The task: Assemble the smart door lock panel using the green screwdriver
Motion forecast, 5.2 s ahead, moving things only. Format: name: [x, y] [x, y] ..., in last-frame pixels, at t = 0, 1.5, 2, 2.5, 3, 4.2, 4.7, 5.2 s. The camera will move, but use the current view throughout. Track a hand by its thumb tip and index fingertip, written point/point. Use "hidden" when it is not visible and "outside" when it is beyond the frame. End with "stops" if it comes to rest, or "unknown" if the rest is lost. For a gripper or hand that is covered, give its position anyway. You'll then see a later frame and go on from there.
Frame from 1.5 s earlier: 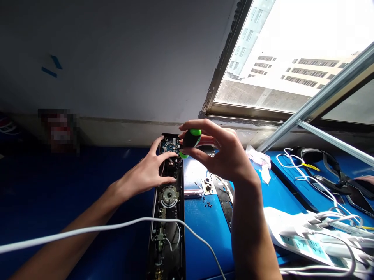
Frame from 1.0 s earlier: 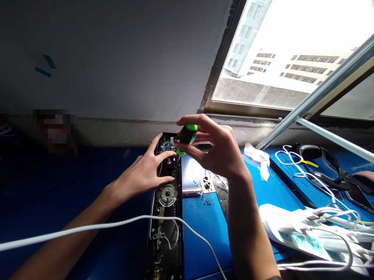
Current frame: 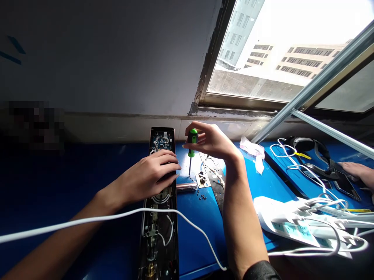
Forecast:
green and black screwdriver: [192, 145] [197, 123] [188, 118] [177, 122] [172, 124] [173, 126] [175, 128] [171, 126]
left hand: [177, 175]/[183, 172] [168, 173]/[177, 161] [165, 163]/[170, 147] [167, 166]/[168, 150] [170, 166]/[169, 150] [169, 165]/[169, 149] [167, 165]/[168, 148] [166, 162]/[167, 147]
right hand: [185, 147]/[189, 139] [190, 117]/[203, 96] [183, 124]/[189, 87] [175, 128]/[172, 96] [179, 121]/[166, 91] [180, 120]/[165, 100] [174, 123]/[170, 102] [181, 121]/[167, 91]

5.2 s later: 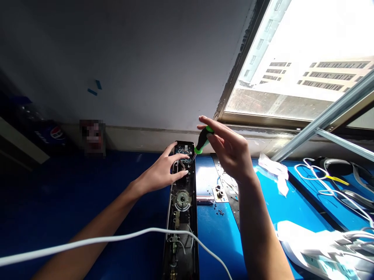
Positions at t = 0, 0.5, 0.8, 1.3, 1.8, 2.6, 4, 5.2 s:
green and black screwdriver: [202, 142] [205, 143] [203, 141] [199, 141] [221, 152] [218, 151] [207, 139] [200, 136]
left hand: [189, 172]/[189, 158] [190, 171]/[189, 157] [190, 171]/[190, 157] [189, 172]/[190, 157] [193, 174]/[197, 164] [182, 169]/[191, 165] [181, 176]/[175, 178] [182, 175]/[180, 173]
right hand: [209, 139]/[202, 118] [200, 141]/[201, 126] [202, 141]/[199, 120] [195, 144]/[192, 127] [217, 151]/[216, 140] [213, 147]/[210, 130] [204, 134]/[208, 112] [194, 140]/[203, 111]

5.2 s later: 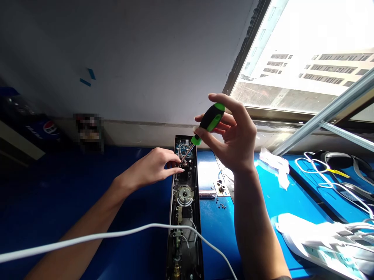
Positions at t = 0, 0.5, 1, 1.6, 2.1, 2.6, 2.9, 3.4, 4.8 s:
green and black screwdriver: [205, 128] [209, 127] [193, 134] [181, 141] [184, 142] [187, 144] [186, 145] [188, 145] [183, 146]
left hand: [183, 170]/[182, 168] [183, 168]/[183, 168] [176, 172]/[175, 163] [177, 171]/[178, 162] stops
right hand: [197, 132]/[208, 100] [200, 128]/[216, 96] [190, 138]/[190, 112] [183, 139]/[169, 119] [188, 138]/[176, 122] [185, 142]/[179, 127] [185, 142]/[179, 127] [188, 139]/[181, 126] [187, 138]/[173, 123]

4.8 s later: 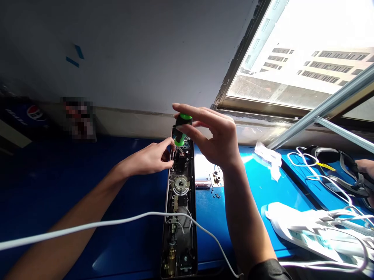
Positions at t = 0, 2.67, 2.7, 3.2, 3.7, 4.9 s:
green and black screwdriver: [181, 133] [186, 129] [186, 130] [186, 130] [186, 130] [215, 137]
left hand: [174, 163]/[176, 150] [120, 125]/[114, 132] [119, 124]/[114, 131] [152, 135]/[148, 135] [157, 153]/[158, 141] [190, 160]/[193, 155]
right hand: [185, 124]/[171, 108] [189, 131]/[174, 109] [189, 131]/[174, 108] [189, 131]/[176, 109] [187, 131]/[175, 109] [211, 140]/[206, 114]

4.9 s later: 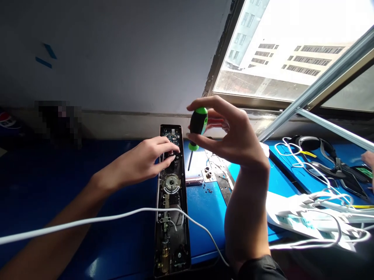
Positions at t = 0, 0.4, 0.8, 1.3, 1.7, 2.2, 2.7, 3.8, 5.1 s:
green and black screwdriver: [196, 133] [202, 147] [199, 145] [197, 144] [199, 133] [202, 116] [196, 117] [190, 119] [175, 132]
left hand: [177, 158]/[181, 153] [189, 172]/[194, 170] [187, 173]/[193, 170] [185, 170]/[191, 165] [176, 163]/[183, 160] [181, 163]/[180, 163] [179, 168]/[181, 165] [178, 172]/[187, 160] [162, 162]/[165, 164]
right hand: [193, 136]/[185, 111] [199, 149]/[197, 139] [197, 146]/[193, 136] [195, 145]/[191, 134] [197, 131]/[196, 110] [196, 115]/[207, 89] [189, 116]/[197, 82] [183, 118]/[190, 89] [170, 141]/[165, 112]

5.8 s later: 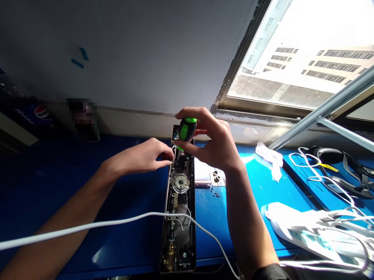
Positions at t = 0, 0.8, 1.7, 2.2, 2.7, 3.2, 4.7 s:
right hand: [184, 142]/[175, 120] [177, 139]/[171, 123] [188, 130]/[167, 118] [184, 132]/[170, 118] [184, 132]/[169, 118] [181, 136]/[170, 122] [179, 137]/[173, 121]

